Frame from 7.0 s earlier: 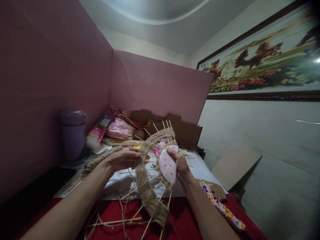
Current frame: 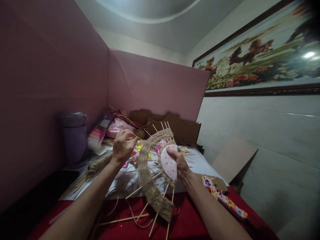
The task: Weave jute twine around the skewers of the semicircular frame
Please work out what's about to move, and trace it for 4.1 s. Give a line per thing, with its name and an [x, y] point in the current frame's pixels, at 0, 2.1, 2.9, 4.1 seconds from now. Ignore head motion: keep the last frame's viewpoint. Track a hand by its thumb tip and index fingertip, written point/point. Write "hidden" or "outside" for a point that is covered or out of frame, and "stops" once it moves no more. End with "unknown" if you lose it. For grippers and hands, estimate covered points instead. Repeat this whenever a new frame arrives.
semicircular woven skewer frame: hidden [173, 144] [173, 137] [169, 137]
loose jute twine strand: [125, 190] [128, 189] [134, 183] [134, 184]
left hand: [139, 138]/[137, 139] [133, 143]/[133, 141] [142, 140]/[144, 143] [145, 141]/[144, 144]

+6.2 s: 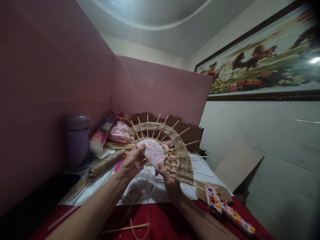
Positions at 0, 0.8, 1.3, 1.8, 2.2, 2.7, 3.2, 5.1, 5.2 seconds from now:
semicircular woven skewer frame: [161, 147] [153, 156] [148, 161] [144, 158] [141, 156] [140, 160] [141, 156] hidden [139, 153]
loose jute twine strand: [134, 195] [169, 202] [171, 202] [169, 202] [168, 202] [165, 199] stops
right hand: [160, 164]/[158, 159] [176, 149]/[173, 144] [173, 150]/[173, 152] [171, 152]/[170, 150] [169, 154]/[167, 153] [172, 152]/[172, 156] [164, 157]/[165, 161] [164, 164]/[160, 156] [163, 164]/[159, 156]

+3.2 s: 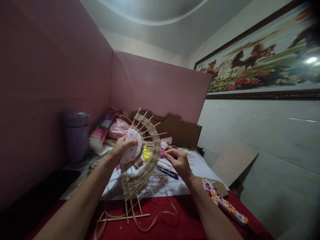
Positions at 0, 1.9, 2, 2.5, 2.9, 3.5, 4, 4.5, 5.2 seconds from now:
semicircular woven skewer frame: [141, 152] hidden [138, 149] [138, 149] [138, 147] [135, 144] [135, 142] [134, 142] [129, 139]
loose jute twine strand: [165, 193] [166, 193] [166, 193] [166, 193] [166, 193] [165, 192] [165, 193] [142, 191] [136, 189]
right hand: [164, 154]/[164, 157] [163, 160]/[159, 152] [162, 160]/[158, 152] [161, 161]/[158, 154] [161, 158]/[157, 153] [158, 159]/[155, 160] [158, 163]/[153, 160] stops

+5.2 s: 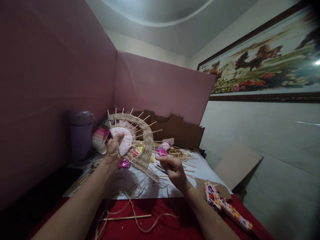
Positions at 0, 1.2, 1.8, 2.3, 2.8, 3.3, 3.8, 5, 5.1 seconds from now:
right hand: [161, 163]/[155, 160] [156, 166]/[152, 163] [159, 166]/[159, 170] [155, 172]/[150, 168] [155, 171]/[150, 167] [160, 170]/[153, 167] [158, 168]/[155, 169] [160, 167]/[154, 161] [162, 166]/[157, 160]

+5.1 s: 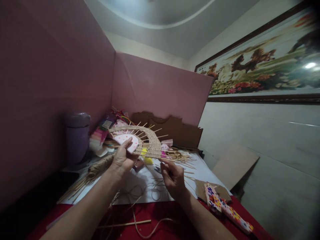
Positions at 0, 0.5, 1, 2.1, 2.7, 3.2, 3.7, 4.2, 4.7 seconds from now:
semicircular woven skewer frame: [136, 139] [134, 130] [134, 130] [131, 127] [127, 123] [123, 122] [121, 119] [128, 122] [132, 124]
loose jute twine strand: [136, 194] [140, 191] [142, 190] hidden [141, 190] stops
left hand: [133, 140]/[135, 137] [145, 142]/[148, 137] [150, 151]/[149, 145] [150, 151]/[153, 146] [152, 151]/[155, 150] [153, 151]/[162, 145] [151, 149]/[158, 144] [151, 151]/[158, 148] [152, 154]/[160, 151]
right hand: [162, 168]/[157, 162] [167, 161]/[162, 161] [168, 158]/[163, 151] unknown

